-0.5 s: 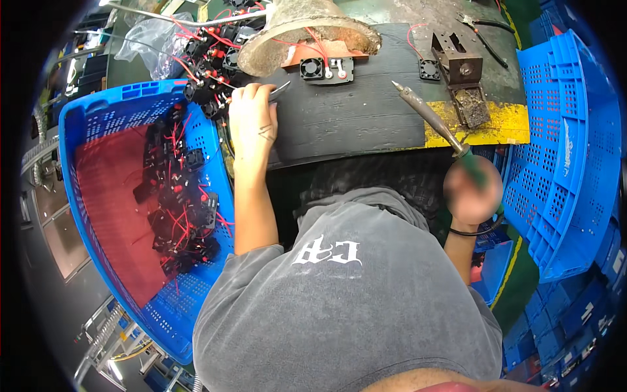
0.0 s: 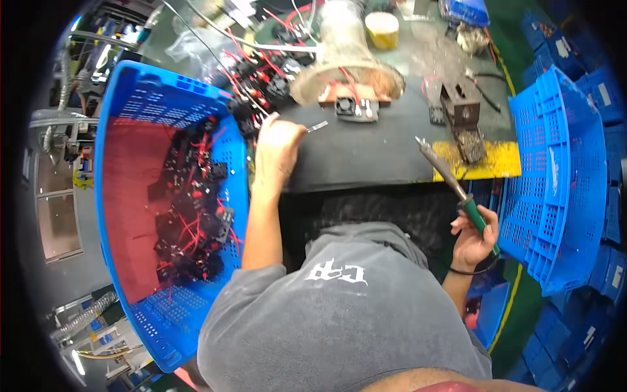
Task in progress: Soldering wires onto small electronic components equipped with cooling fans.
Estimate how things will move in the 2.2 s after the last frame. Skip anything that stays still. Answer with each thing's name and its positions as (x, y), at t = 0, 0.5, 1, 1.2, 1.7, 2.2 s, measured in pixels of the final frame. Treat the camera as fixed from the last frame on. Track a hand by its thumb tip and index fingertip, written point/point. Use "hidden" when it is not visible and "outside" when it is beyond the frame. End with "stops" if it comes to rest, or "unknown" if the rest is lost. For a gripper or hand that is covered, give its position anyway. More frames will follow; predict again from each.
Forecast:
green-handled soldering iron: (458, 190) (458, 184) (456, 174) (457, 171) (466, 175) (472, 186)
metal tweezers: (312, 129) (341, 133) (340, 158) (344, 167) (367, 191) (381, 215)
thin solder wire: (221, 67) (232, 83) (239, 55) (237, 64) (252, 68) (258, 72)
left hand: (301, 134)/(304, 131) (325, 141)/(332, 133) (332, 156)/(335, 150) (338, 167)/(341, 161) (359, 191)/(360, 187) (372, 217)/(376, 215)
right hand: (493, 226)/(481, 203) (491, 223)/(478, 201) (485, 216)/(476, 193) (491, 214)/(480, 190) (499, 221)/(488, 197) (501, 233)/(492, 210)

